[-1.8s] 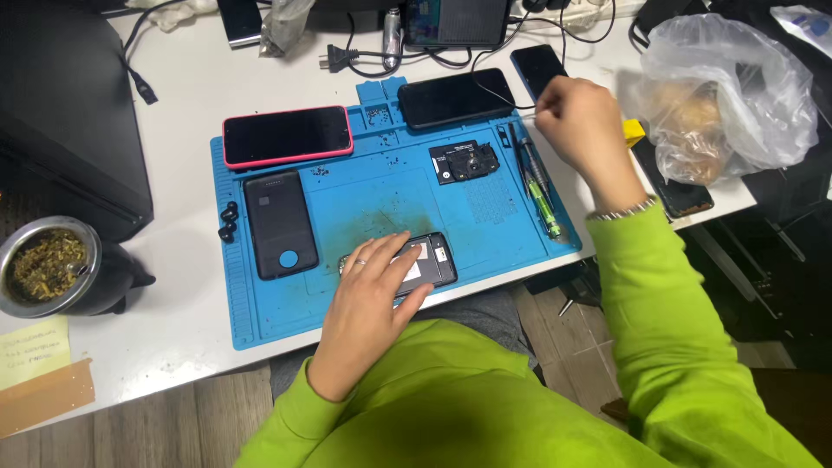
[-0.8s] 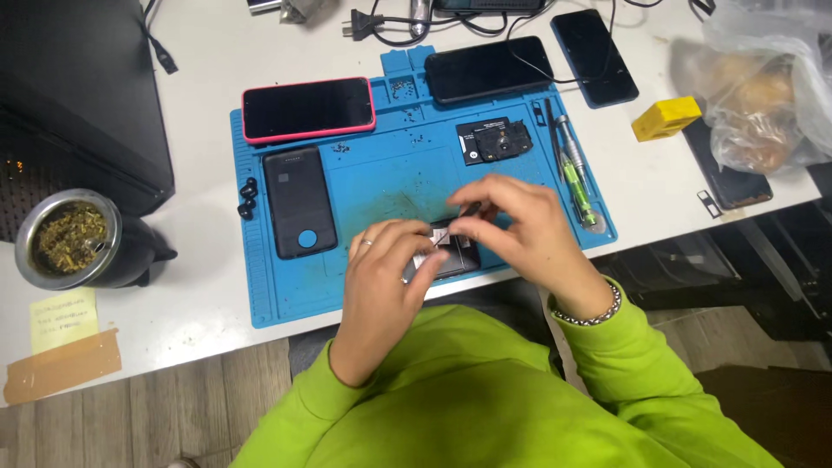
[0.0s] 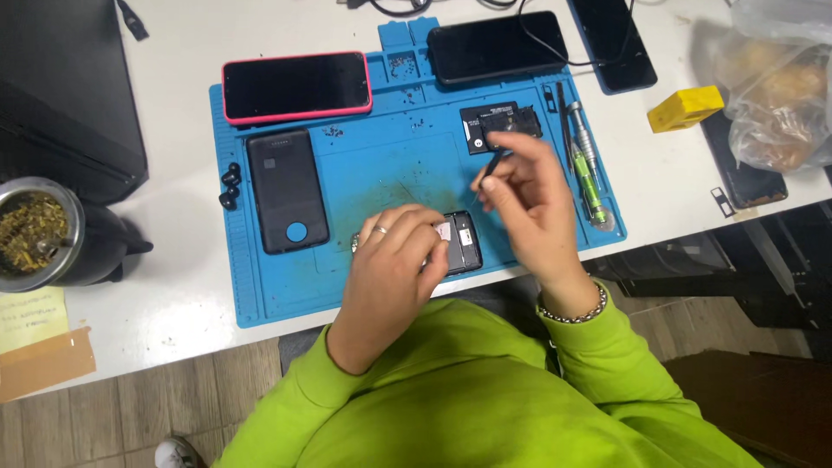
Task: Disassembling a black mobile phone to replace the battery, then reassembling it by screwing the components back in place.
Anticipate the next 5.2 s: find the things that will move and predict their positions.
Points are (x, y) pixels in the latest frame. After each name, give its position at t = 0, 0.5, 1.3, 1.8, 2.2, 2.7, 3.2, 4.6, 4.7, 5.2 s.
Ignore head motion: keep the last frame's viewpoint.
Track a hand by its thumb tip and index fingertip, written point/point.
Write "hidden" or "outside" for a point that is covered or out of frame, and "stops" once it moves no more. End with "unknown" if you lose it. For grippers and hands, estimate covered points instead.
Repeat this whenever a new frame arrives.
small black screwdriver: (491, 166) (468, 183) (463, 196) (463, 195) (455, 187) (462, 179) (471, 186) (456, 206) stops
left hand: (444, 239)/(436, 252) (470, 272)/(448, 222) stops
right hand: (488, 179)/(494, 135) (469, 191)/(471, 157) (450, 191)/(461, 176) (467, 190)/(461, 170) (445, 192)/(452, 198) (453, 197)/(467, 137) (456, 185)/(467, 167) (458, 189)/(446, 181) (470, 186)/(458, 186) (463, 184)/(452, 181)

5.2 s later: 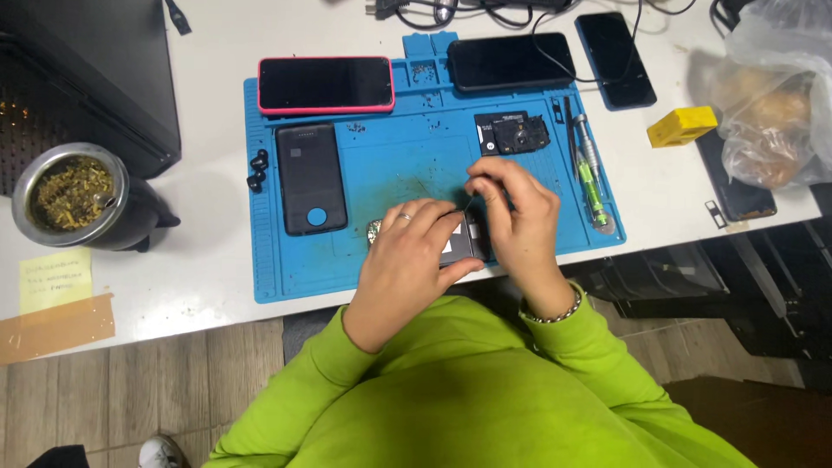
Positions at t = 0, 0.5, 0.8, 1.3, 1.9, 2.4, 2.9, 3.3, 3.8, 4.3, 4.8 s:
opened black phone with exposed circuit board: (445, 242) (444, 242) (449, 240) (448, 238) (447, 237) (448, 238) (444, 200) (467, 226) (452, 240) (401, 208) (402, 222)
small black screwdriver: (471, 196) (537, 148) (580, 118) (580, 95) (578, 92) (577, 99) stops
left hand: (477, 265)/(461, 217) (476, 265)/(460, 217) (478, 266)/(461, 220) (477, 266)/(461, 219) (467, 272)/(457, 219) (450, 272)/(463, 192) (455, 202)/(440, 174) (444, 177)/(432, 142) (427, 200)/(411, 168) (375, 200)/(393, 175) (386, 222)/(397, 192)
right hand: (478, 175)/(468, 172) (463, 191)/(443, 181) (569, 119)/(576, 114) (599, 97)/(590, 83) (599, 105)/(595, 89) (571, 183)/(567, 173) (480, 251)/(474, 211) (483, 275)/(482, 262) (482, 281)/(467, 232) (581, 219)/(595, 198) (611, 228)/(624, 222)

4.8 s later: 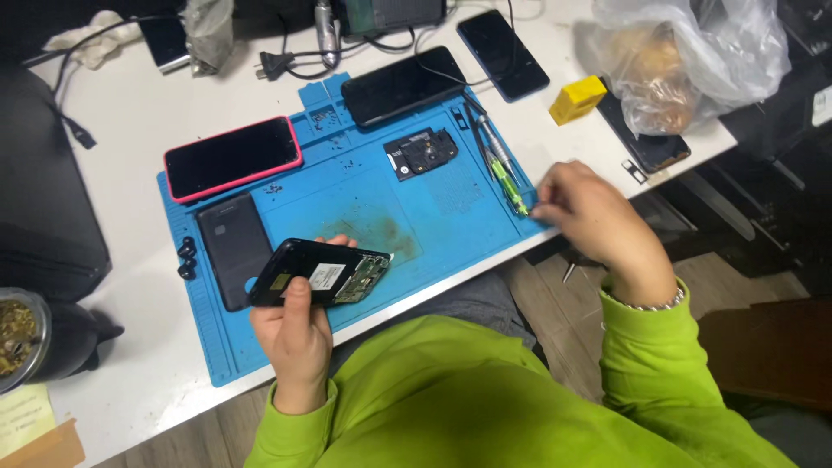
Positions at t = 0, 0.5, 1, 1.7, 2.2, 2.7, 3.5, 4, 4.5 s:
opened black phone with exposed circuit board: (321, 273) (352, 266) (360, 289) (366, 286) (372, 287) (377, 282) (390, 287) (389, 285) (394, 281)
grey pry pick: (538, 213) (409, 237) (393, 255) (388, 268) (396, 263) stops
left hand: (300, 279)/(311, 245) (337, 267)/(344, 227) (392, 285)/(381, 259) (394, 282)/(388, 258) (400, 282)/(394, 262) (401, 280)/(397, 260) (409, 289)/(407, 267) (405, 285)/(404, 265) (414, 287)/(405, 259)
right hand: (536, 214)/(546, 205) (423, 232)/(425, 213) (407, 253)/(405, 243) (409, 270)/(407, 262) (409, 246)/(405, 261) (405, 255)/(399, 261) (413, 259)/(399, 264) (411, 265)/(400, 266) (409, 266)/(420, 261)

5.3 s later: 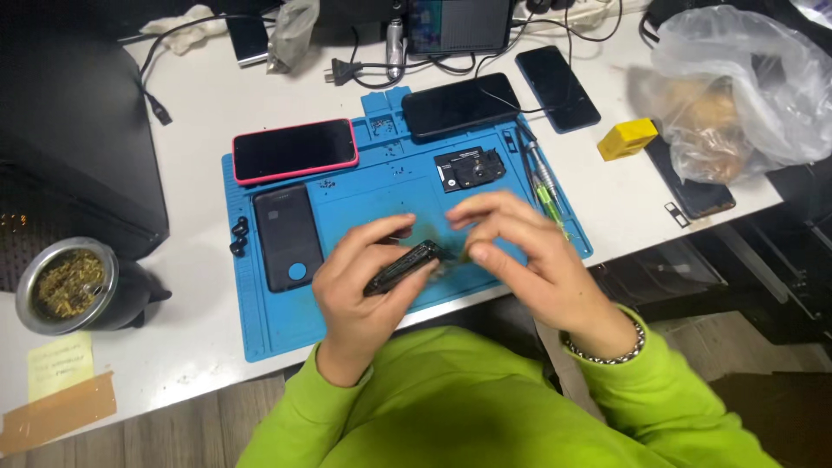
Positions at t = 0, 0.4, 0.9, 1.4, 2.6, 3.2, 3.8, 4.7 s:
opened black phone with exposed circuit board: (403, 266) (435, 260) (448, 277) (436, 271) (436, 271) (436, 271) (436, 271) (428, 267)
silver precision screwdriver: (543, 174) (543, 174) (543, 174) (543, 174) (543, 174) (543, 174) (560, 159) (430, 266)
grey pry pick: (462, 254) (507, 245) (553, 237) (590, 231) (575, 242) stops
left hand: (433, 258)/(413, 251) (405, 235)/(395, 201) (419, 316)/(405, 249) (409, 309)/(391, 246) (406, 312)/(386, 252) (409, 311)/(388, 250) (408, 313)/(386, 253) (409, 309)/(382, 248)
right hand: (474, 248)/(464, 260) (462, 252)/(456, 261) (447, 253)/(451, 263) (594, 229)/(597, 218) (576, 225)/(569, 220) (573, 196)/(572, 193) (555, 152)/(562, 160) (427, 283)/(442, 228)

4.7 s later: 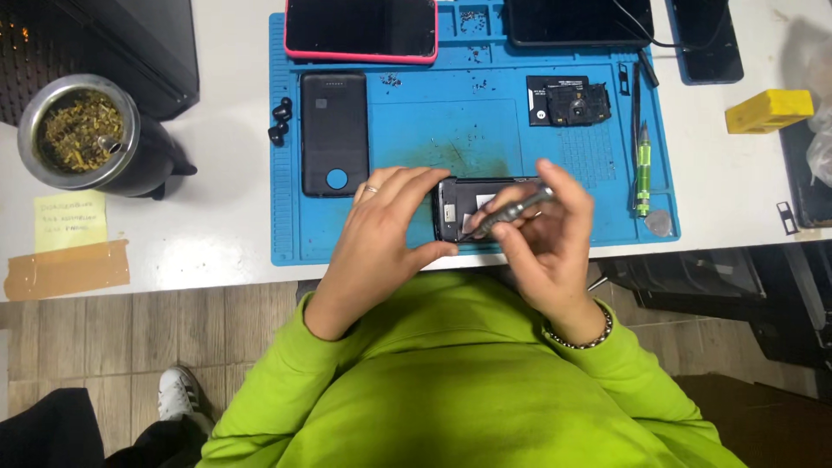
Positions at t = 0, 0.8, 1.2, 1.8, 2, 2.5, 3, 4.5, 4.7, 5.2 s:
silver precision screwdriver: (512, 211) (493, 219) (479, 233) (484, 215) (478, 221) (482, 210) (476, 219) (494, 198) (500, 193) (503, 191)
left hand: (459, 249)/(447, 173) (445, 243)/(446, 176) (444, 244)/(447, 176) (444, 241)/(445, 175) (445, 243)/(444, 176) (445, 241)/(442, 175) (441, 245)/(442, 177) (442, 247)/(450, 164) (444, 245)/(452, 183) (443, 247)/(465, 178)
right hand: (497, 228)/(540, 167) (483, 235)/(506, 189) (467, 243)/(486, 215) (464, 234)/(495, 183) (470, 233)/(485, 195) (468, 225)/(491, 173) (457, 238)/(478, 189) (492, 209)/(515, 148) (499, 202)/(524, 141) (500, 201)/(530, 137)

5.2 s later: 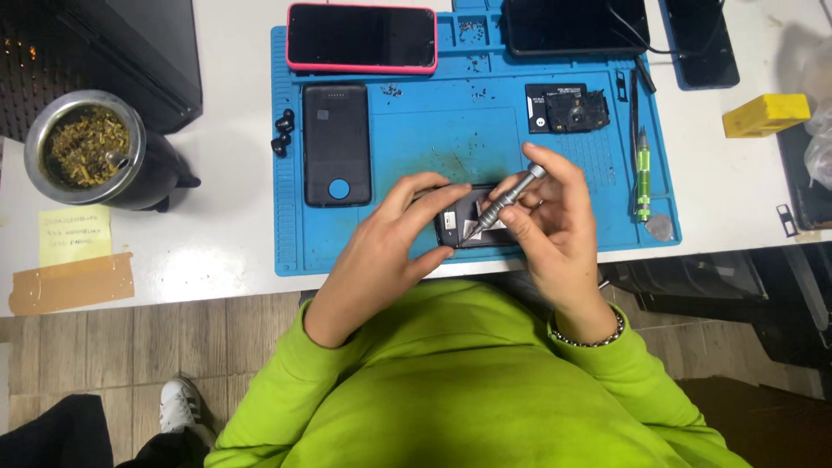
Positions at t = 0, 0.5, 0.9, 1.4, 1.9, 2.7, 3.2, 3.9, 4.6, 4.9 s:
opened black phone with exposed circuit board: (486, 214) (492, 216) (489, 217) (488, 222) (481, 218) (507, 218) stops
silver precision screwdriver: (506, 199) (521, 204) (527, 197) (515, 202) (504, 204) (689, 150) (678, 140) (685, 149) stops
left hand: (447, 255)/(468, 187) (450, 254)/(480, 189) (458, 253)/(480, 186) (460, 254)/(485, 192) (460, 254)/(476, 190) (463, 253)/(475, 197) (464, 255)/(476, 200) (464, 256)/(477, 198) (464, 253)/(475, 195) (463, 254)/(474, 190)
right hand: (503, 209)/(532, 146) (526, 207)/(556, 130) (533, 202)/(548, 126) (509, 218)/(523, 134) (500, 224)/(505, 142) (666, 177)/(697, 118) (661, 155)/(689, 116) (729, 181)/(731, 155) (811, 169)/(779, 121) outside

